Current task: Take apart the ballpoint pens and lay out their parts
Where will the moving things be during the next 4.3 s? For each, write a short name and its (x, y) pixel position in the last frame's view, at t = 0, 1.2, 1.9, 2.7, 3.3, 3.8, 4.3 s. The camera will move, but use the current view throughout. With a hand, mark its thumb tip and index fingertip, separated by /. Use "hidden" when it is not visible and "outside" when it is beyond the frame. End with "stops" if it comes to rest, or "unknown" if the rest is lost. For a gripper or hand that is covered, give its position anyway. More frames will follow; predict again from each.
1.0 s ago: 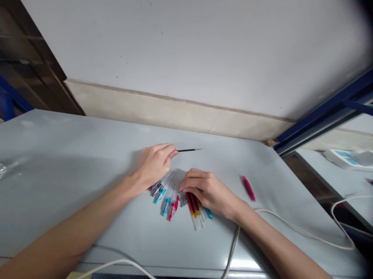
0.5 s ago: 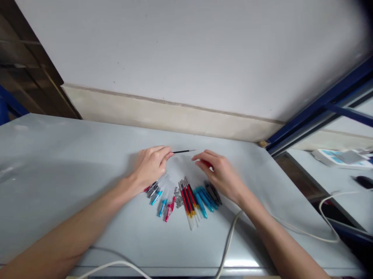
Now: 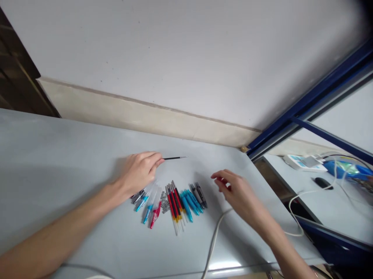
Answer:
black ink refill: (173, 158) (173, 159) (177, 161) (168, 183) (160, 204) stops
pink pen grip barrel: (222, 181) (209, 200) (214, 199) stops
left hand: (159, 160)/(159, 167) (160, 162)/(161, 168) (167, 163)/(165, 170) (158, 158)/(159, 156) (146, 161)/(141, 163) (153, 163)/(147, 169) (150, 158)/(146, 163)
right hand: (217, 179)/(210, 180) (211, 199)/(205, 189) (191, 166)/(186, 159) (174, 175)/(185, 186) (208, 186)/(205, 184) (201, 180)/(203, 184) (196, 166)/(197, 172)

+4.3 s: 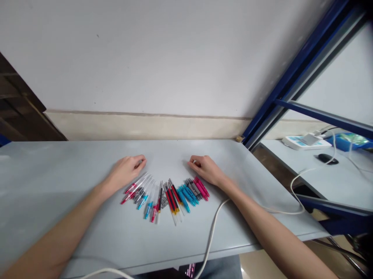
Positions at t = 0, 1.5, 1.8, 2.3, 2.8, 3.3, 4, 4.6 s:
black ink refill: (177, 195) (177, 195) (177, 196) (180, 160) (183, 164) (195, 155) (191, 164) hidden
left hand: (146, 162)/(145, 167) (143, 173)/(140, 175) (145, 172)/(136, 174) (149, 161)/(147, 164) (158, 166)/(159, 165) (160, 169)/(160, 168) stops
right hand: (189, 162)/(192, 168) (176, 185)/(177, 185) (173, 175)/(175, 181) (179, 152)/(182, 158) (184, 155)/(185, 159) (198, 148)/(201, 150) (192, 154)/(193, 156) (207, 149)/(208, 151)

